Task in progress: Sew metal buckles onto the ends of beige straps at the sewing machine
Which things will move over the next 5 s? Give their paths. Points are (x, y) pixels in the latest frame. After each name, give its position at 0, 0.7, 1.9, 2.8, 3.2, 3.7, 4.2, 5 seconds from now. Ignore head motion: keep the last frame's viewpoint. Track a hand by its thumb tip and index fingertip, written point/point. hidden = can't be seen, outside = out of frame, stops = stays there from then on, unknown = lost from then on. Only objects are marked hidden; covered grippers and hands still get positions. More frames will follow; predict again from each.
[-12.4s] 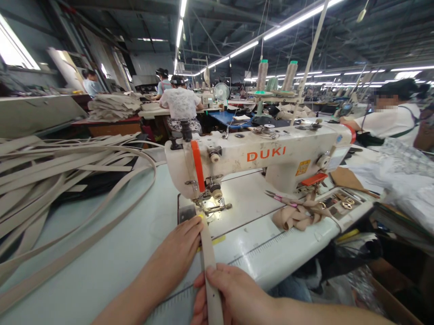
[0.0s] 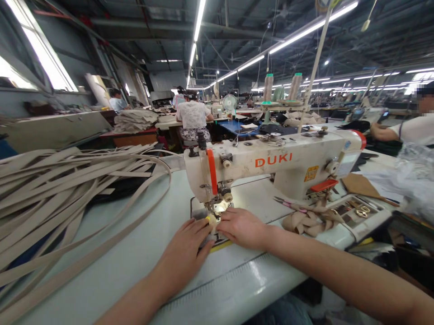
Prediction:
long beige strap: (212, 225) (211, 218) (213, 218) (202, 218) (206, 220) (209, 219) (210, 218) (211, 215)
left hand: (211, 241)/(215, 229) (209, 229)/(214, 221) (211, 222)/(214, 216) (193, 219)/(189, 224) (197, 226)/(205, 220) (202, 223)/(213, 221) (202, 224)/(214, 220) (202, 221)/(211, 219)
right hand: (219, 232)/(223, 233) (218, 223)/(216, 222) (218, 224)/(218, 226) (225, 213)/(221, 216) (217, 225)/(214, 222) stops

